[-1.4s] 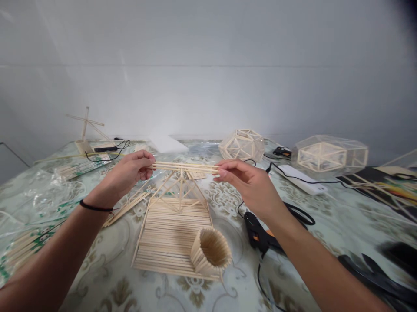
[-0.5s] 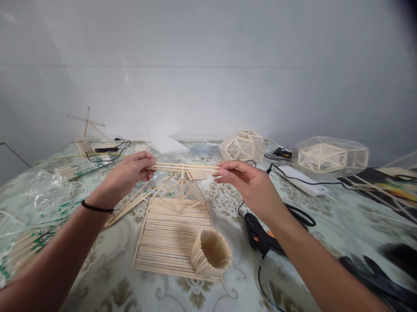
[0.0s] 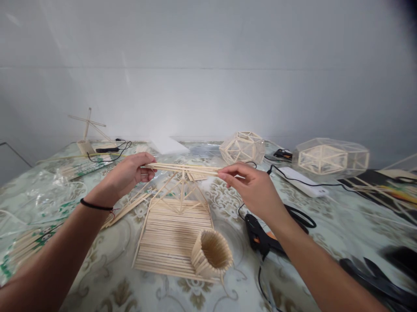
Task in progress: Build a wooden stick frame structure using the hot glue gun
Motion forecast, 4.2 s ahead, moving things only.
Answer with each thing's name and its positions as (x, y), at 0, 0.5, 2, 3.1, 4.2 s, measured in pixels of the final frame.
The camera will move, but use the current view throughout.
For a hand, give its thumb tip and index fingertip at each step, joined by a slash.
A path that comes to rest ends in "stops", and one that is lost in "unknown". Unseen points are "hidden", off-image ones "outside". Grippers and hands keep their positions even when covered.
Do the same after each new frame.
wooden stick crossbar assembly: (184, 168) (182, 170) (185, 159) (182, 165) (184, 171)
left hand: (157, 160)/(153, 163) (168, 166)/(168, 169) (186, 167)/(191, 166) (181, 161)/(183, 162) (171, 159)/(165, 158)
right hand: (217, 172)/(218, 176) (206, 186)/(208, 189) (183, 152)/(184, 163) (185, 161)/(174, 156) (203, 179)/(202, 183)

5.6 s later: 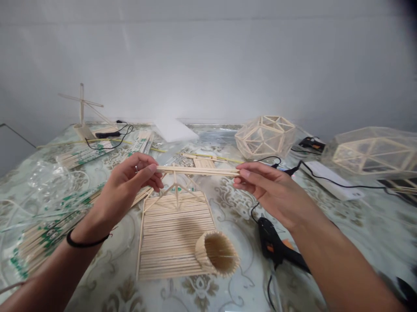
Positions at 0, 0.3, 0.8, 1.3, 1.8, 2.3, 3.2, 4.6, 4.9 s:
wooden stick crossbar assembly: (195, 171) (194, 170) (187, 170) (168, 192) (186, 187) (194, 187) (197, 188) stops
left hand: (158, 165)/(157, 168) (150, 161)/(156, 167) (174, 187)/(172, 209) (193, 209)/(190, 232) (147, 173)/(149, 185) (153, 179)/(160, 187) (158, 180)/(166, 187) stops
right hand: (240, 170)/(238, 168) (238, 170)/(236, 168) (226, 168)/(226, 167) (213, 184)/(214, 187) (226, 184)/(224, 185) (236, 185)/(234, 184) (240, 187)/(238, 185) stops

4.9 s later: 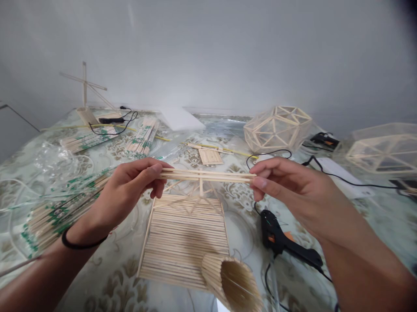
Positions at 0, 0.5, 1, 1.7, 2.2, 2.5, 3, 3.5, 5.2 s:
left hand: (164, 164)/(173, 173) (165, 164)/(173, 172) (164, 164)/(174, 172) (164, 164)/(173, 173) (164, 164)/(173, 172) (165, 165)/(173, 172) (165, 164)/(173, 172) (164, 165)/(173, 173) (133, 175)/(133, 178)

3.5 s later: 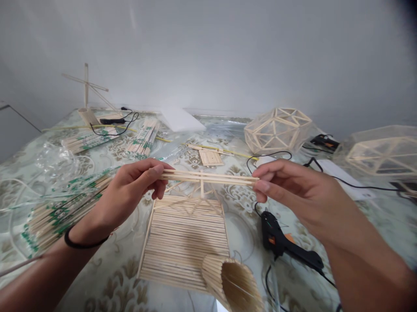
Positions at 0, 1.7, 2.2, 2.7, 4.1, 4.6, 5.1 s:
wooden stick crossbar assembly: (207, 178) (203, 176) (203, 176) (203, 176) (204, 176) (194, 174) (195, 174)
single wooden stick: hidden hidden hidden (89, 154) (253, 98) (211, 147) (208, 154)
left hand: (166, 166)/(174, 174) (134, 176)/(134, 179) (132, 191)/(131, 195) (95, 173)/(95, 186) (175, 163)/(177, 168) (186, 182)/(186, 172) (192, 178)/(191, 175)

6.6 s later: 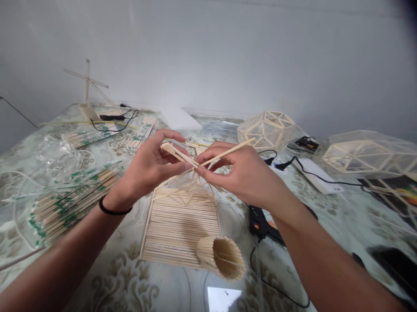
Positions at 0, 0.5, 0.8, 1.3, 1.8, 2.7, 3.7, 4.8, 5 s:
wooden stick crossbar assembly: (193, 163) (195, 164) (199, 158) (196, 156) (200, 155) (202, 159) (198, 168) stops
single wooden stick: (214, 159) (218, 165) (213, 168) (212, 170) (207, 168) (206, 167) (206, 164) (197, 159) (187, 159)
left hand: (193, 166)/(185, 145) (200, 174)/(195, 171) (197, 168)/(194, 170) (194, 169)/(192, 171) (196, 169)/(190, 172) (193, 169)/(189, 171) (198, 173)/(194, 174) (193, 174)/(182, 184) (177, 171)/(166, 182)
right hand: (196, 169)/(193, 171) (200, 169)/(198, 167) (197, 170)/(199, 165) (214, 164)/(214, 165) (207, 171)/(204, 166) (204, 169)/(202, 173) (204, 181)/(203, 174) (204, 178)/(208, 190) (205, 177)/(207, 189)

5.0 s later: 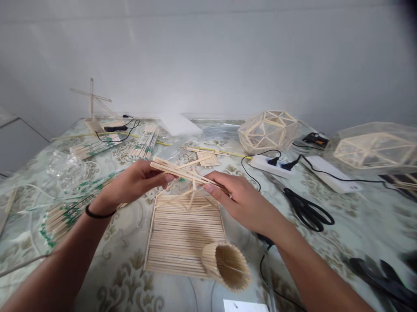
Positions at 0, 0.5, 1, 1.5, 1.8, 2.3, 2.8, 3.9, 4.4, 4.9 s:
single wooden stick: (184, 166) (138, 163) (126, 151) (108, 121) (105, 149) (106, 195) (107, 208) hidden hidden hidden
black hot glue gun: (266, 239) (266, 239) (266, 239) (266, 239) (266, 239) (279, 238) (271, 230) (289, 226) (278, 219) (350, 275)
left hand: (175, 178)/(165, 189) (138, 170)/(132, 182) (133, 153)/(139, 156) (110, 136)/(123, 142) (108, 163)/(123, 170) (107, 207)/(117, 213) (119, 221)/(120, 221) (172, 166)/(170, 161) (172, 160)/(169, 155) unknown
right hand: (202, 182)/(206, 194) (203, 187)/(203, 187) (214, 188)/(213, 185) (222, 200)/(224, 200) (223, 202)/(223, 198) (275, 234)/(270, 221) (276, 238)/(272, 223) (290, 236)/(285, 223) (291, 220)/(285, 208) (325, 311)/(315, 299)

